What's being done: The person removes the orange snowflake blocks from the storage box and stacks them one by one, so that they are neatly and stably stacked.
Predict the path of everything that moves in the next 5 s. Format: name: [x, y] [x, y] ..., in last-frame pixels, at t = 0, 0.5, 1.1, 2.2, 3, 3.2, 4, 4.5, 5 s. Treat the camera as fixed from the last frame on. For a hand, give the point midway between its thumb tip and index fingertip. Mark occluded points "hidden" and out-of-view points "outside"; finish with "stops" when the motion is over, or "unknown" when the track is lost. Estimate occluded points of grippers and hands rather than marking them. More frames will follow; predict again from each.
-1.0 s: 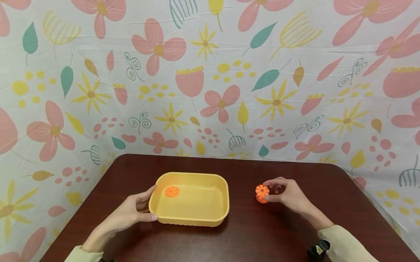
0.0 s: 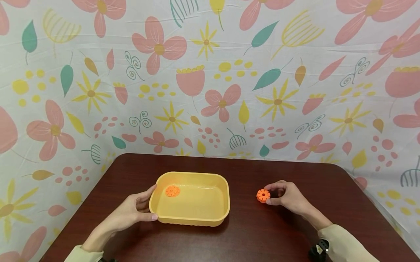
right hand: [272, 195] [272, 196] [273, 197] [271, 194] [232, 193] [221, 194] [189, 197] [184, 196] [180, 196]

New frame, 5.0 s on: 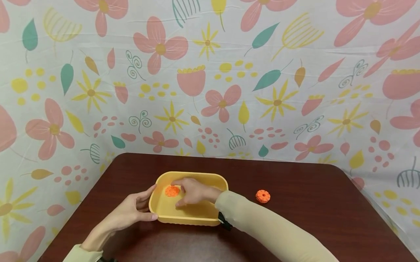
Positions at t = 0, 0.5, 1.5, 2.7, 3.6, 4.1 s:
orange snowflake block: [173, 191] [172, 191] [172, 205] [175, 204] stops
right hand: [180, 196] [179, 195] [180, 206] [183, 205] stops

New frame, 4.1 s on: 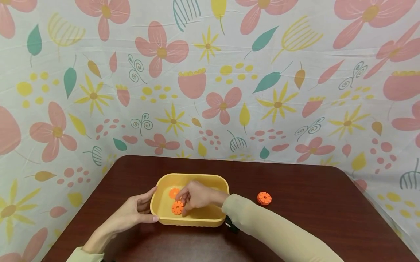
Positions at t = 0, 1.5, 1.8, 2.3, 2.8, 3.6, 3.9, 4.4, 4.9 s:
orange snowflake block: [178, 207] [195, 193] [207, 188] [235, 185] [259, 189] [267, 195] stops
right hand: [186, 209] [203, 194] [215, 188] [243, 186] [267, 190] [275, 196] stops

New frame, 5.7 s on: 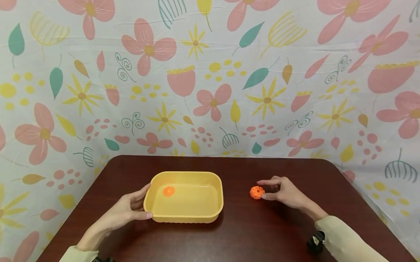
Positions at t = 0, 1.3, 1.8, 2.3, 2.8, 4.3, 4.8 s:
right hand: [266, 189] [194, 192] [186, 193] [182, 187] [177, 189] [175, 198] [172, 199]

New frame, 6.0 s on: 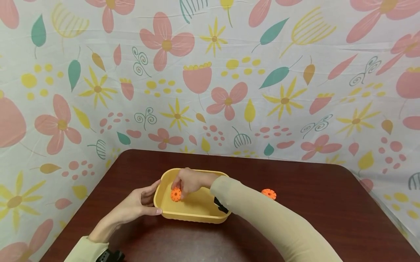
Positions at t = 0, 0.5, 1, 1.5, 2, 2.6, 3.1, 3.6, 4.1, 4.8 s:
orange snowflake block: [177, 194] [180, 192] [191, 186] [214, 182] [236, 176] [263, 185] [269, 189] [272, 192] stops
right hand: [183, 195] [186, 192] [199, 187] [220, 183] [243, 179] [270, 187] [277, 191] [280, 193] stops

